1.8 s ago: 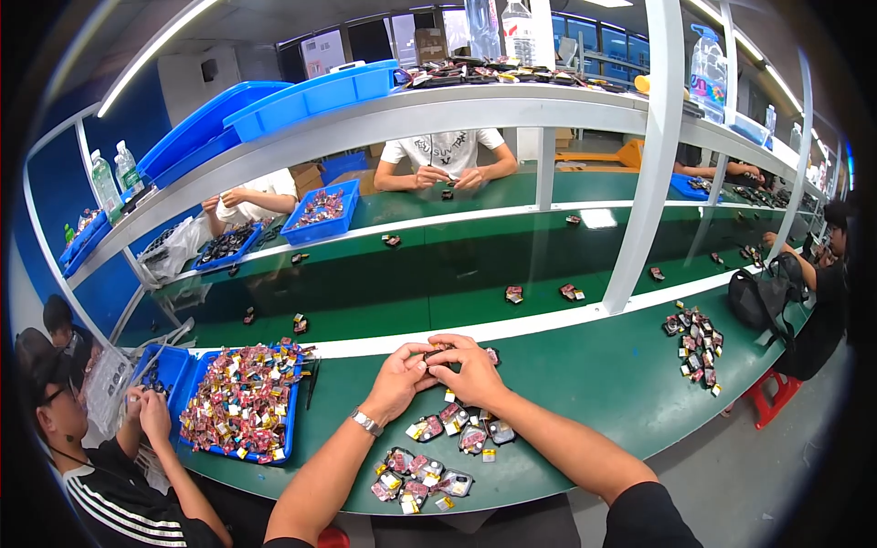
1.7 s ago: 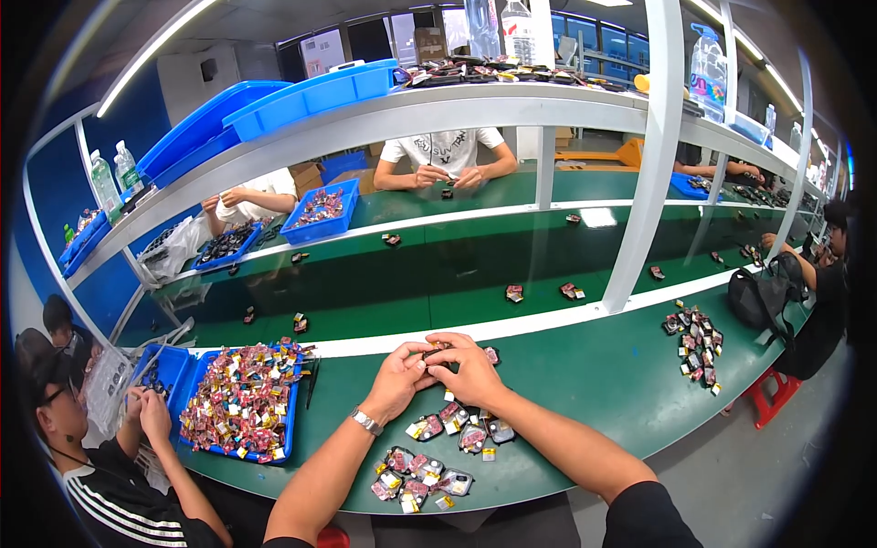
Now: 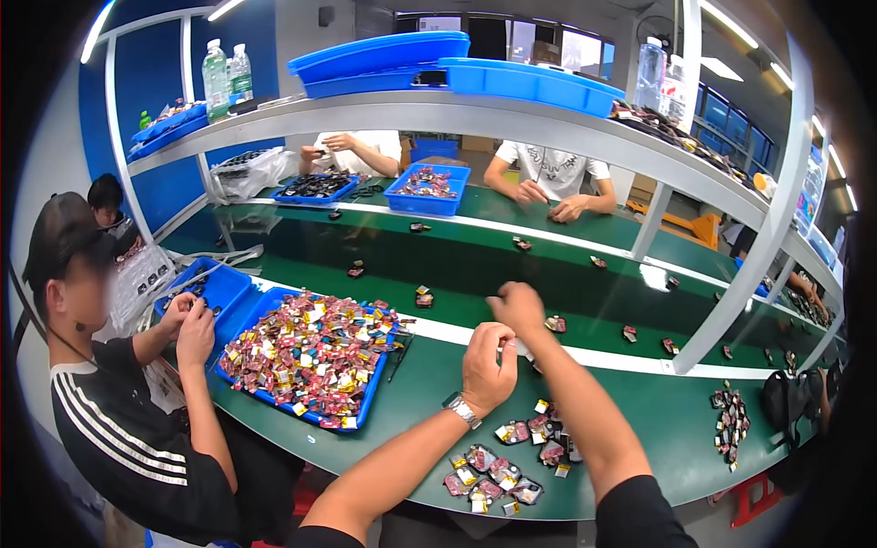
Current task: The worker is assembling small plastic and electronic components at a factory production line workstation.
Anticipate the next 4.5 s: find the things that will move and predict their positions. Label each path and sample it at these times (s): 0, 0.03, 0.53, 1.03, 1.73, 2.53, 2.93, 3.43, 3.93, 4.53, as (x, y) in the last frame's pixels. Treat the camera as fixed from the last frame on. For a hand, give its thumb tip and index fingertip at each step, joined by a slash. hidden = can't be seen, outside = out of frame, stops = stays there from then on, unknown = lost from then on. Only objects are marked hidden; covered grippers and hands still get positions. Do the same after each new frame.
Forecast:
black plastic shell with red circuit board: (423, 297) (423, 297) (502, 326) (550, 367) (548, 368) (550, 370) (549, 371) (550, 373) (549, 370) (551, 364)
left hand: (505, 340)/(506, 336) (503, 339)/(504, 336) (486, 322)/(482, 315) (519, 363)/(529, 350) (519, 369)/(524, 352) (522, 373)/(529, 355) (522, 380)/(532, 360) (525, 374)/(533, 359) (524, 369)/(532, 357) (518, 368)/(522, 357)
right hand: (492, 304)/(503, 298) (466, 303)/(481, 295) (508, 337)/(507, 306) (531, 373)/(539, 355) (535, 375)/(534, 365) (535, 383)/(540, 376) (536, 381)/(537, 375) (531, 379)/(532, 373) (528, 377)/(528, 371) (526, 380)/(523, 369)

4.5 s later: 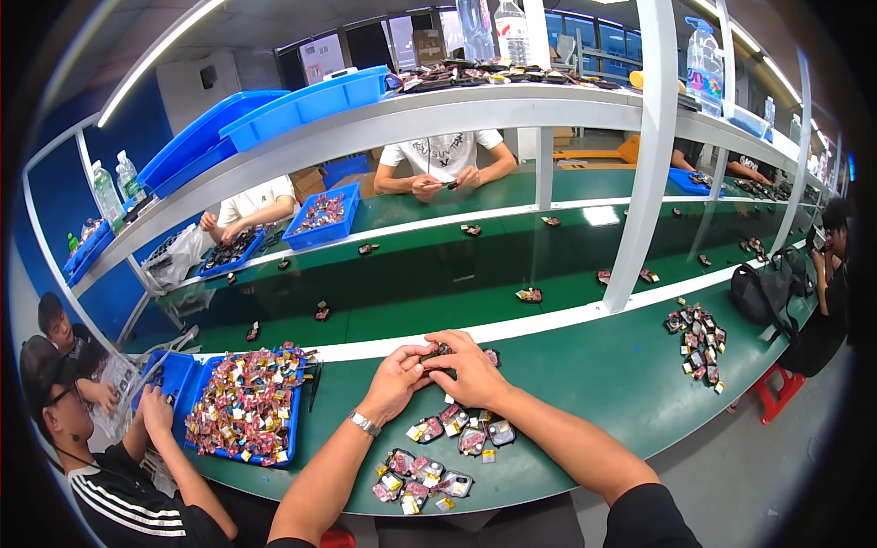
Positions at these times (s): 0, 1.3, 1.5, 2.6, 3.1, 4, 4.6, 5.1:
black plastic shell with red circuit board: (434, 355) (430, 360) (420, 358) (523, 285) stops
right hand: (434, 374)/(426, 364) (435, 366)/(435, 355) (432, 371)/(431, 355) (443, 370)/(443, 331) (446, 360)/(436, 351) (444, 369)/(445, 365) stops

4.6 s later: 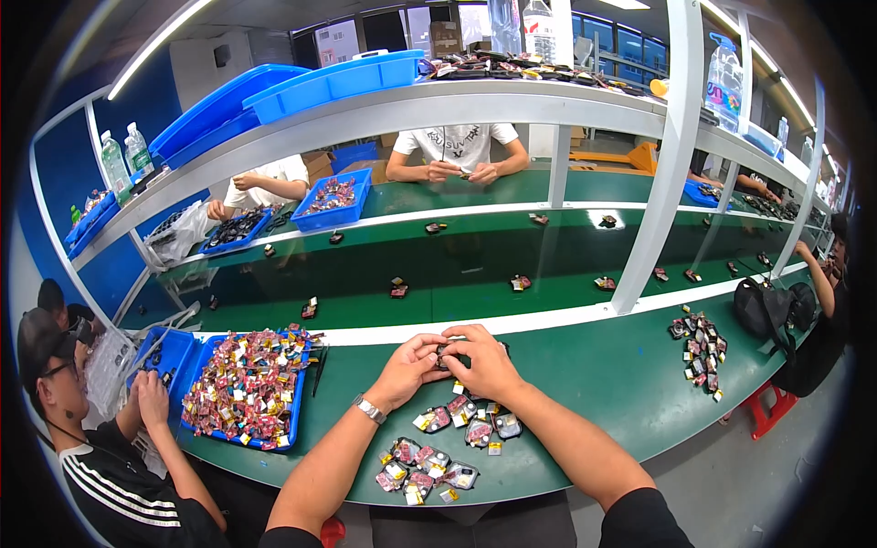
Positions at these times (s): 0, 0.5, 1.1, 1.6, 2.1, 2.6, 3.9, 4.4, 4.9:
black plastic shell with red circuit board: (445, 356) (450, 354) (450, 349) (441, 348) (447, 351) (440, 347) hidden (506, 289) (506, 289)
black plastic shell with red circuit board: (399, 288) (399, 288) (399, 288) (399, 288) (399, 288) (399, 288) (451, 280) (445, 351) (445, 354)
left hand: (436, 354)/(445, 342) (441, 354)/(447, 341) (428, 356)/(431, 342) (431, 354)/(432, 340) (430, 353)/(432, 340) (430, 350)/(432, 337) (424, 337)/(429, 330) (437, 353)/(446, 334) (438, 360)/(447, 341)
right hand: (448, 360)/(447, 354) (450, 362)/(449, 353) (436, 359)/(435, 353) (442, 361)/(437, 353) (440, 362)/(433, 353) (444, 355)/(442, 345) (455, 291)/(459, 271) (459, 353)/(449, 320) (452, 371)/(450, 363)

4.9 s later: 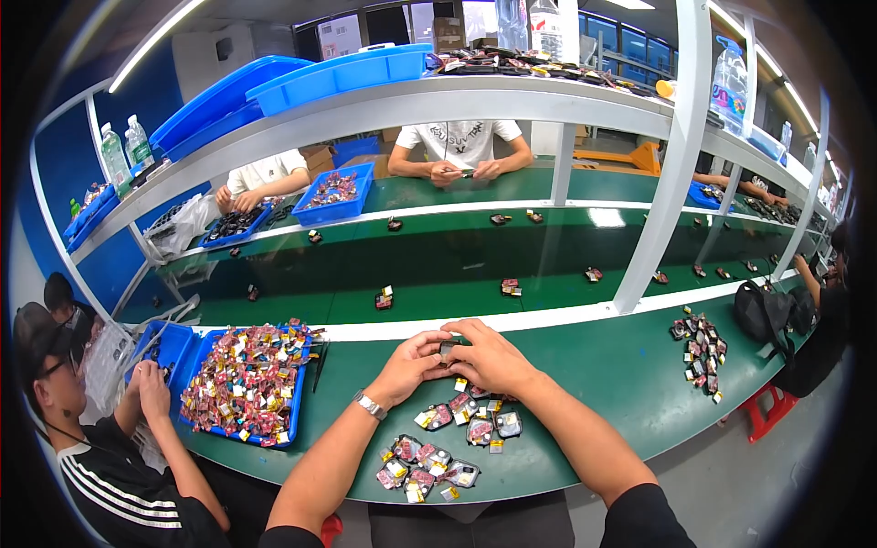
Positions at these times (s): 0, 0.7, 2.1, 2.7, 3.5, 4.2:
black plastic shell with red circuit board: (449, 351) (450, 350) (444, 345) (439, 346) (501, 284) (501, 284)
black plastic shell with red circuit board: (384, 297) (384, 297) (384, 297) (384, 297) (426, 301) (441, 351)
left hand: (441, 357)/(449, 337) (442, 356)/(449, 339) (437, 348)/(442, 332) (434, 346)/(437, 329) (396, 321)/(402, 319) (437, 349)/(443, 336)
right hand: (455, 368)/(453, 360) (452, 360)/(451, 356) (450, 353)/(447, 343) (442, 354)/(443, 339) (437, 311)/(448, 281) (447, 351)/(446, 339)

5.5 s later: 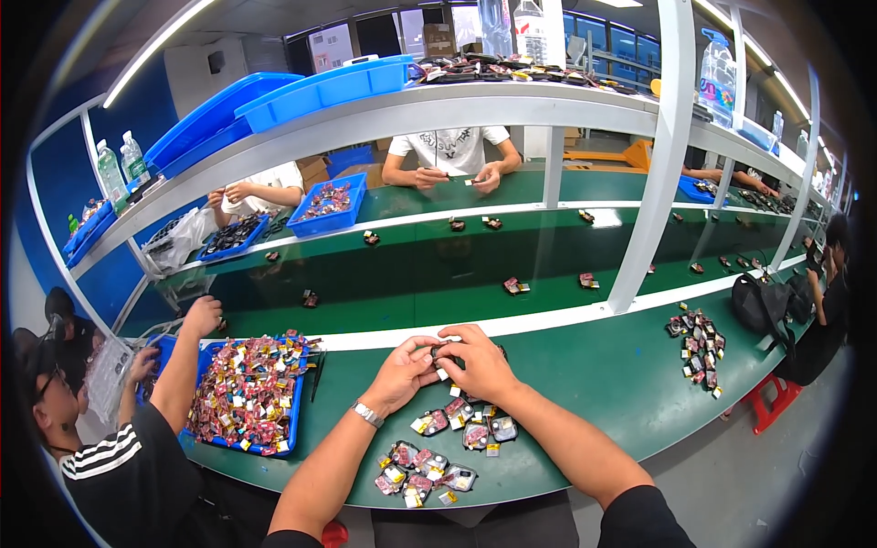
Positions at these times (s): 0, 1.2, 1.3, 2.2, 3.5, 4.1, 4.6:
black plastic shell with red circuit board: (440, 356) (437, 350) (438, 350) (433, 352) (543, 282) stops
black plastic shell with red circuit board: (498, 355) (498, 355) (498, 355) (498, 355) (494, 357) (459, 352) (444, 361)
right hand: (442, 363)/(442, 356) (440, 363)/(435, 356) (440, 363)/(435, 356) (442, 356)/(439, 347) (505, 363)/(518, 351) (466, 366)/(460, 337) (451, 372)/(441, 349)

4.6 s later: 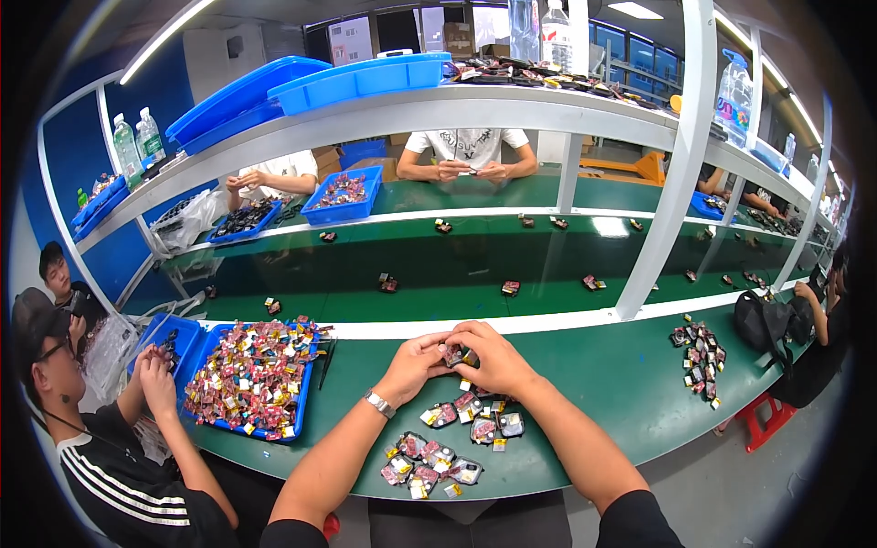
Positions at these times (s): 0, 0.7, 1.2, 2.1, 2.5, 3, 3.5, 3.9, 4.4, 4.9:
black plastic shell with red circuit board: (456, 355) (457, 349) (461, 348) (460, 347) (463, 348) (471, 343) (482, 307) (508, 290) stops
black plastic shell with red circuit board: (512, 393) (512, 393) (512, 393) (512, 393) (512, 393) (512, 393) (512, 393) (512, 393) (477, 365) (462, 364)
left hand: (444, 346)/(454, 335) (449, 354)/(456, 336) (445, 351)/(454, 337) (444, 350)/(450, 338) (444, 348)/(451, 336) (445, 349)/(451, 336) (440, 343)/(438, 324) (441, 351)/(446, 338) (466, 360)/(477, 358) (453, 359)/(463, 342)
right hand: (461, 367)/(453, 343) (460, 357)/(459, 351) (457, 359)/(457, 354) (454, 359)/(449, 351) (455, 351)/(453, 342) (455, 345)/(460, 335) (478, 303)/(490, 298) (515, 315)/(525, 309) (491, 375)/(488, 367) (473, 373)/(471, 361)

